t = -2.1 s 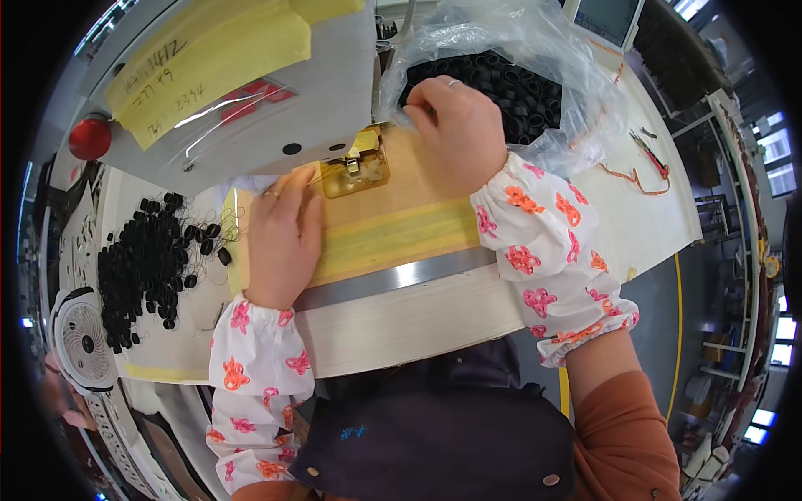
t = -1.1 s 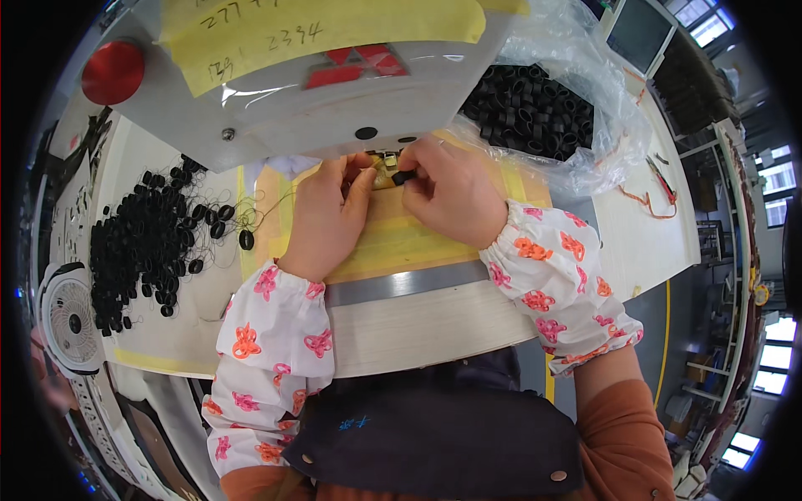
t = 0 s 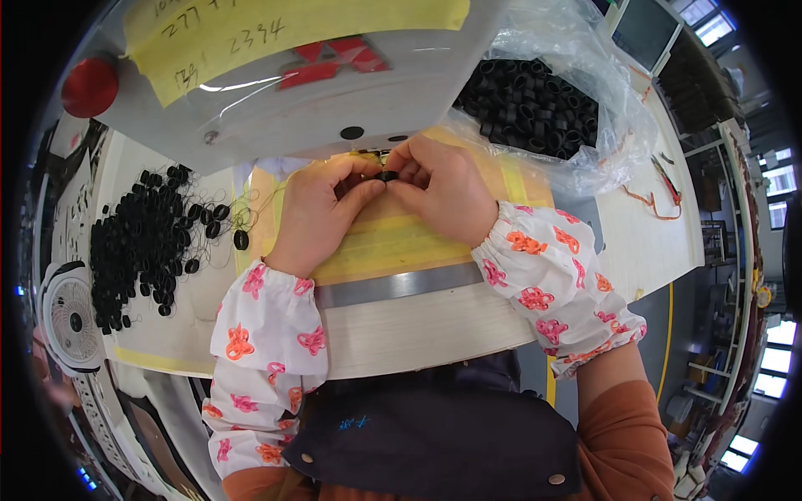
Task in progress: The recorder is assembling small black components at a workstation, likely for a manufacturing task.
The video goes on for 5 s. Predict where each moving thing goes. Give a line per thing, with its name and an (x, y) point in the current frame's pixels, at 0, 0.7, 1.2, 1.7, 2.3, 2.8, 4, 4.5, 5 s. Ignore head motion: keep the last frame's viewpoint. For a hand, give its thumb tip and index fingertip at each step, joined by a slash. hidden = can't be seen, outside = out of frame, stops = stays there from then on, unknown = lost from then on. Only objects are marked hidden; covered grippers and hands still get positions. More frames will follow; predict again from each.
black elastic loop: (387, 177) (384, 157) (386, 156) (381, 157) (378, 152) (388, 173) (385, 163) (390, 156) (389, 166)
left hand: (382, 184)/(373, 167) (377, 162)/(364, 161) (375, 161)/(363, 162) (369, 161)/(358, 164) (368, 160)/(352, 159) (373, 205)/(379, 195) (377, 172)/(366, 171) (380, 161)/(371, 155) (376, 163)/(366, 163)
right hand: (396, 187)/(397, 168) (403, 158)/(407, 153) (405, 155)/(414, 152) (395, 155)/(407, 150) (392, 155)/(408, 152) (388, 185)/(394, 183) (399, 163)/(405, 156) (406, 154)/(415, 153) (404, 162)/(410, 157)

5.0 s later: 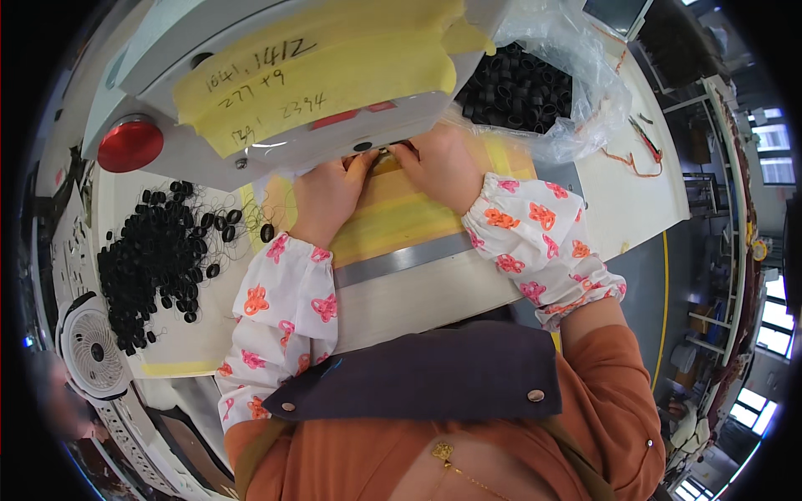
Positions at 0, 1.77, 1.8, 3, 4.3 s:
left hand: (369, 148)/(359, 148) (369, 153)/(356, 155) (368, 157)/(355, 159) (344, 189)/(335, 166) (383, 181)/(376, 179)
right hand: (395, 146)/(401, 141) (394, 144)/(400, 137) (395, 147)/(402, 139) (435, 123)/(427, 111) (400, 173)/(391, 164)

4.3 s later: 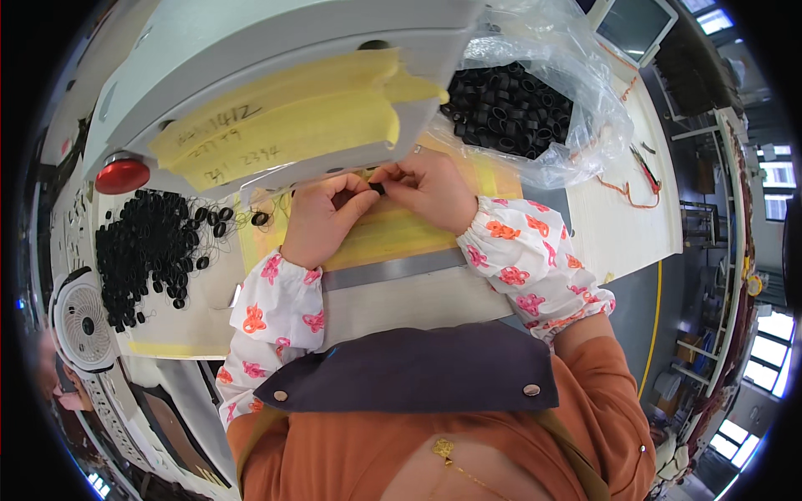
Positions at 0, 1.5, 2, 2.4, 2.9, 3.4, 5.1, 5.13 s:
black elastic loop: (377, 189) (349, 198) (368, 164) (372, 161) (369, 160) (366, 161) (385, 180) (384, 177)
left hand: (370, 194)/(365, 191) (370, 196)/(365, 191) (366, 173)/(355, 166) (362, 165)/(355, 159) (360, 160)/(345, 149) (356, 163)/(347, 156) (369, 189)/(365, 181) (369, 189)/(365, 181)
right hand: (388, 187)/(380, 177) (382, 202)/(368, 185) (379, 169)/(386, 160) (384, 158)/(388, 154) (382, 156)/(390, 154) (383, 157)/(394, 154) (392, 196)/(395, 185) (389, 190)/(393, 180)

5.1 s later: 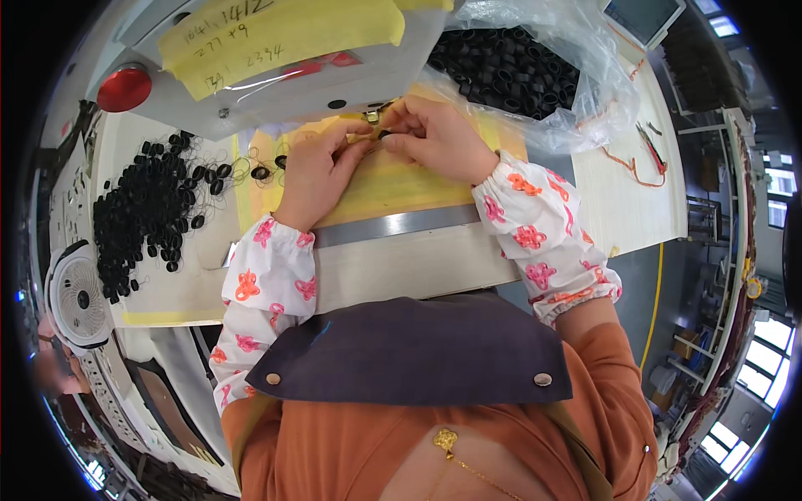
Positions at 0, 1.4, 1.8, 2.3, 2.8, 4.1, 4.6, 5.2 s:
black elastic loop: (383, 134) (370, 116) (372, 115) (371, 116) (366, 116) hidden (282, 158) (282, 158)
black elastic loop: hidden hidden hidden hidden hidden (429, 56) (392, 119) (384, 141)
left hand: (368, 147)/(364, 140) (363, 132)/(351, 131) (368, 119)/(350, 122) (360, 119)/(346, 117) (353, 123)/(350, 119) (286, 149)/(282, 140) (357, 124)/(345, 124) (370, 149)/(362, 133)
right hand: (388, 148)/(392, 138) (384, 125)/(390, 119) (385, 117)/(391, 115) (383, 118)/(391, 115) (380, 119)/(390, 114) (436, 63)/(438, 55) (401, 122)/(385, 104) (387, 137)/(382, 126)

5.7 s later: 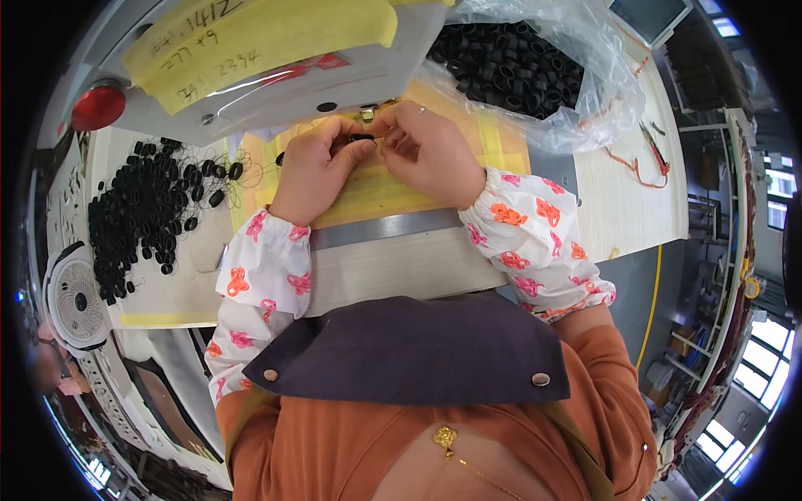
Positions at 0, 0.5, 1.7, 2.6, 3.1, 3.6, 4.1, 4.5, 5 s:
black elastic loop: (361, 138) (369, 124) (368, 112) (361, 113) (366, 108) (375, 123) (382, 214) (373, 167) (365, 115)
left hand: (372, 146)/(361, 137) (365, 140)/(358, 129) (360, 117)/(350, 116) (351, 117)/(345, 117) (356, 113)/(345, 112) (365, 170)/(372, 152) (369, 139)/(375, 131) (360, 145)/(361, 126) (357, 127)/(343, 132)
right hand: (384, 147)/(379, 130) (376, 132)/(383, 119) (383, 112)/(387, 110) (380, 113)/(390, 109) (380, 110)/(390, 107) (372, 129)/(383, 117) (382, 215)/(377, 200) (371, 134)/(383, 134) (378, 118)/(384, 111)

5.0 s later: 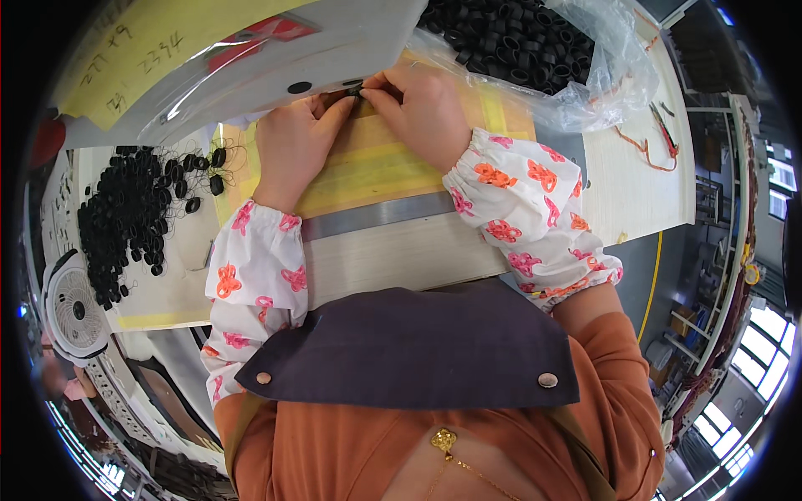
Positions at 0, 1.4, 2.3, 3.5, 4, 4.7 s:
black elastic loop: (355, 91) (359, 89) (351, 85) (259, 141) hidden hidden
black elastic loop: hidden hidden hidden (531, 48) (363, 111) (361, 130)
left hand: (346, 105)/(331, 110) (346, 93)/(332, 95) (337, 110)/(327, 114) (339, 90)/(324, 93) (350, 120)/(351, 109) (350, 132)/(349, 129)
right hand: (368, 94)/(375, 86) (371, 90)/(380, 87) (373, 88)/(380, 83) (525, 48)/(526, 30) (372, 121)/(371, 98) (372, 139)/(373, 126)

